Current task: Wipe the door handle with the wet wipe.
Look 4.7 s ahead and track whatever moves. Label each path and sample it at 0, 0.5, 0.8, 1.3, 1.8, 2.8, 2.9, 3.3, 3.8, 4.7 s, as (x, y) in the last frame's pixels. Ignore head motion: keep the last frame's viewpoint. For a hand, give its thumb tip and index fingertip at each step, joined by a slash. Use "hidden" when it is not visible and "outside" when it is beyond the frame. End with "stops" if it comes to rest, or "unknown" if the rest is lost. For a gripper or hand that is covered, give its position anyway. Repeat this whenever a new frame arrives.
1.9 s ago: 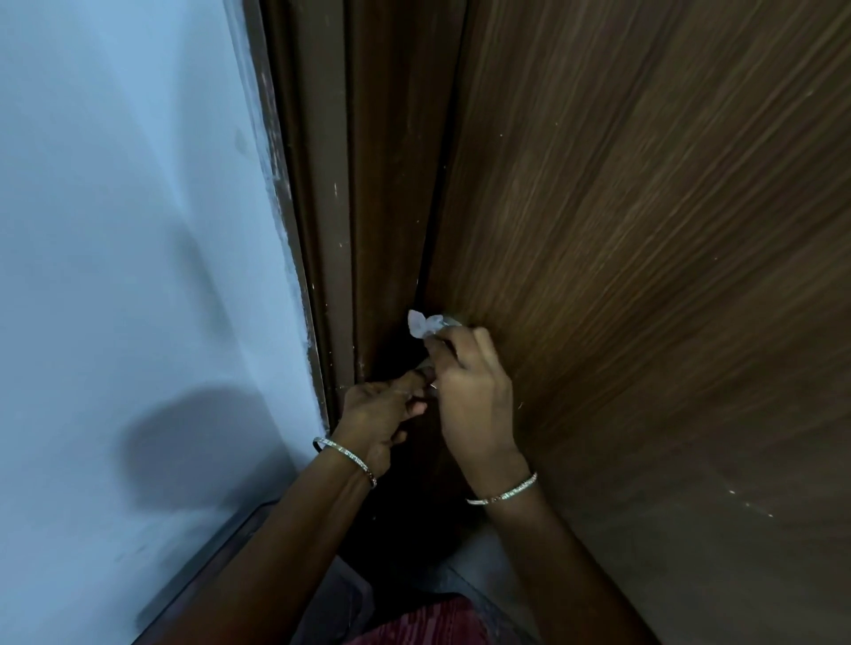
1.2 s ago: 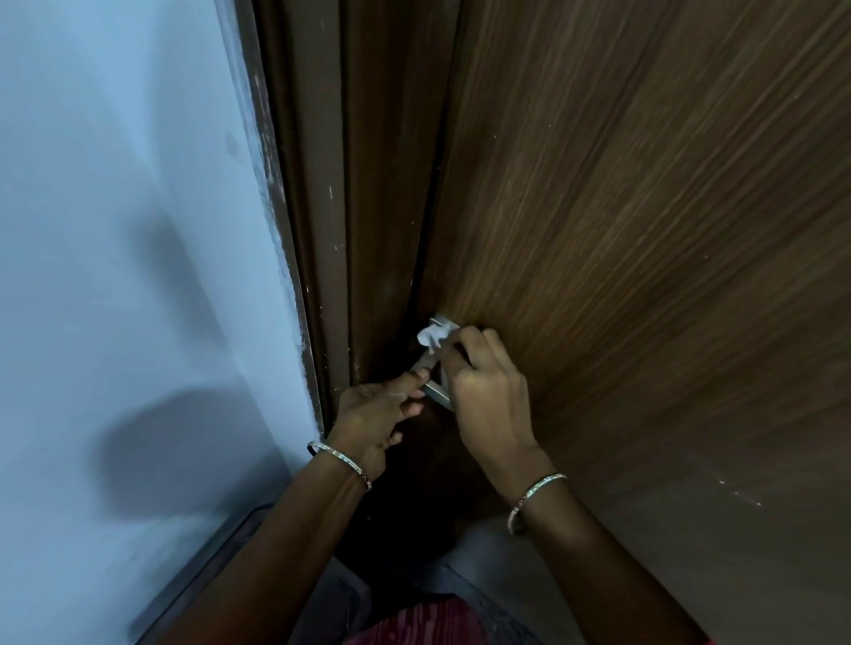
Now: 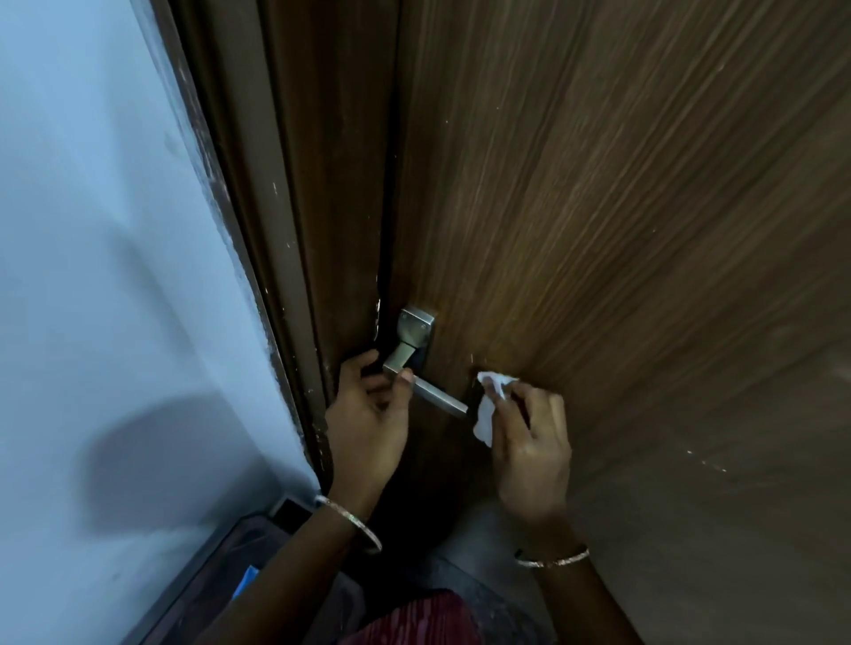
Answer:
white wet wipe: (491, 402) (467, 401) (461, 367) (439, 369) (403, 383) (402, 326) (411, 312) (395, 332) (390, 361) (389, 377)
left hand: (407, 368)/(378, 349) (389, 384)/(390, 361) (388, 393)/(394, 371) (426, 396)/(424, 384) (409, 387)/(408, 377) (392, 327)/(390, 313) (404, 312)/(402, 293) (387, 330)/(396, 331) (384, 359)/(381, 357) (394, 388)/(388, 380)
right hand: (504, 400)/(498, 382) (481, 402)/(473, 391) (483, 363)/(475, 344) (451, 381)/(447, 372) (457, 409)/(445, 387) (452, 421)/(441, 392) (451, 422)/(441, 391) (452, 422)/(443, 394) (454, 421)/(447, 397) (457, 418)/(453, 392)

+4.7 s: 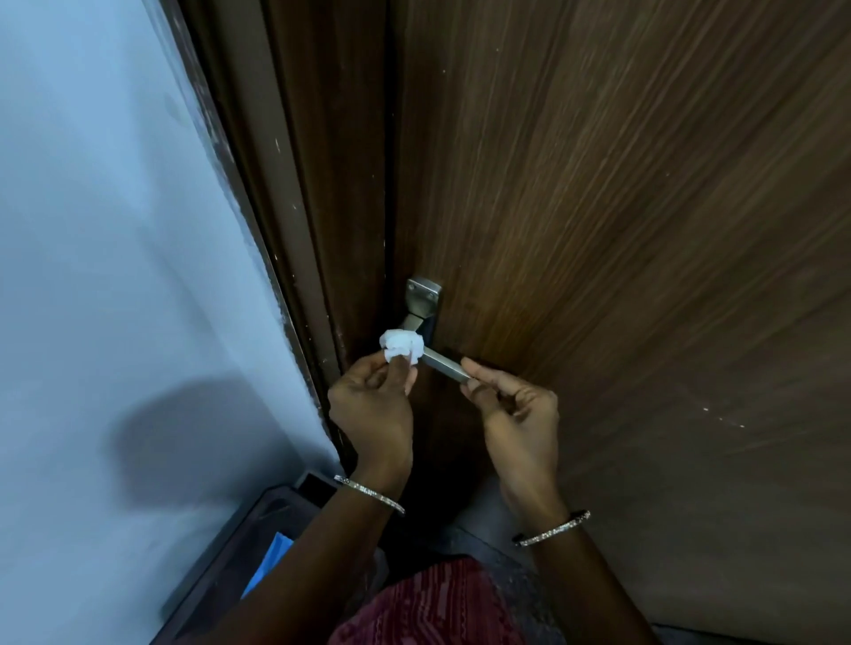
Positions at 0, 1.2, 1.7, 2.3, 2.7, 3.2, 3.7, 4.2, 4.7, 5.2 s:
white wet wipe: (402, 346) (462, 381) (490, 377) (407, 344) (435, 358) (477, 392) (442, 372) (463, 385) (449, 321) (408, 309)
left hand: (407, 357)/(401, 348) (383, 371)/(391, 327) (381, 361)/(393, 332) (381, 359)/(396, 331) (379, 356)/(398, 332) (380, 360)/(396, 329) (381, 360)/(397, 326) (388, 361)/(399, 343) (388, 369)/(400, 354) (372, 352)/(381, 323)
right hand: (471, 384)/(465, 358) (476, 380)/(473, 370) (496, 379)/(492, 364) (416, 368)/(406, 348) (445, 379)/(433, 355) (484, 388)/(480, 368) (461, 366)/(434, 353) (461, 364)/(434, 352) (450, 329)/(450, 293) (416, 346)/(407, 315)

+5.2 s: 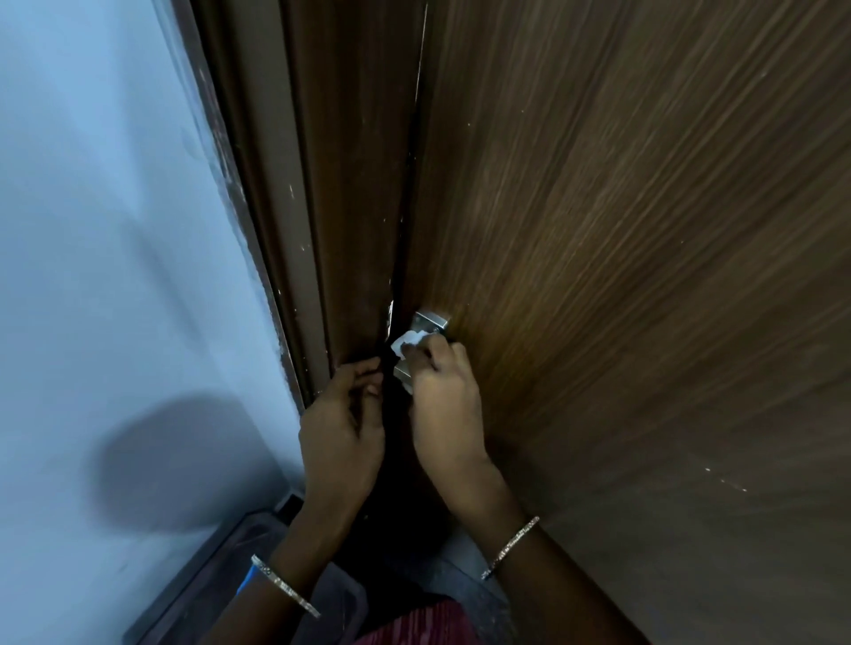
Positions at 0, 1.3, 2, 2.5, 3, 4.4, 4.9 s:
white wet wipe: (408, 344) (424, 318) (404, 357) (390, 370) (387, 358) (479, 428) (413, 396)
left hand: (369, 388)/(380, 359) (412, 321)/(410, 317) (399, 351)/(409, 360) (390, 370)/(402, 369) (387, 368)/(392, 383) (465, 429)/(475, 418) (365, 403)/(380, 381)
right hand: (414, 383)/(407, 350) (468, 427)/(458, 406) (463, 422)/(457, 411) (467, 427)/(459, 414) (468, 430)/(459, 412) (466, 450)/(477, 392) (429, 393)/(422, 373)

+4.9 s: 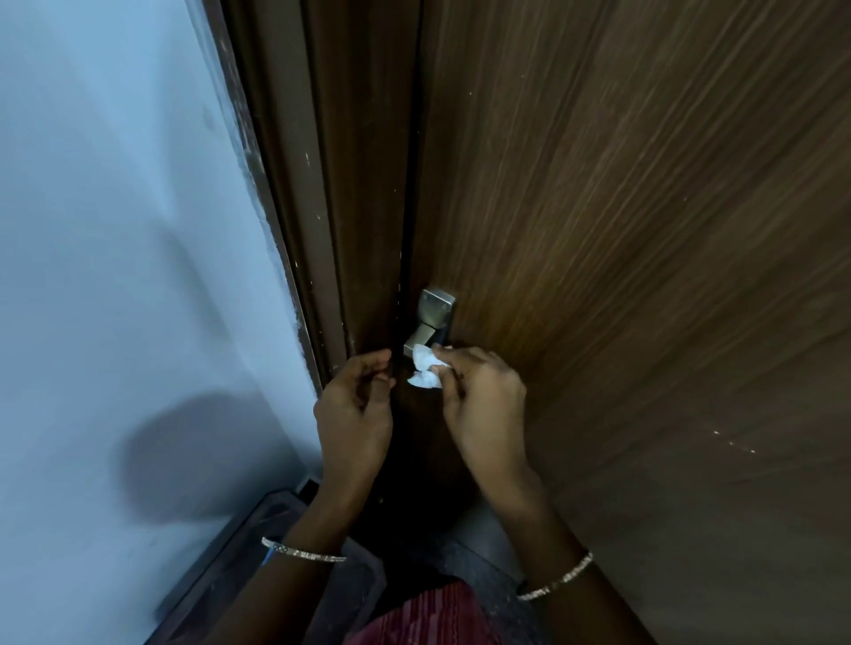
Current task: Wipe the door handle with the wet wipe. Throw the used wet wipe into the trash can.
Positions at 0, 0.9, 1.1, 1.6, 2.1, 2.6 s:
white wet wipe: (425, 367) (444, 377) (427, 364) (504, 401) (488, 481) outside
left hand: (380, 374)/(393, 353) (409, 367)/(414, 344) (402, 364)/(413, 343) (401, 375)/(414, 346) (470, 471)/(470, 442) outside
right hand: (441, 364)/(434, 345) (444, 397)/(422, 377) (421, 378)/(403, 362) (499, 414)/(479, 394) (480, 487)/(482, 466) outside

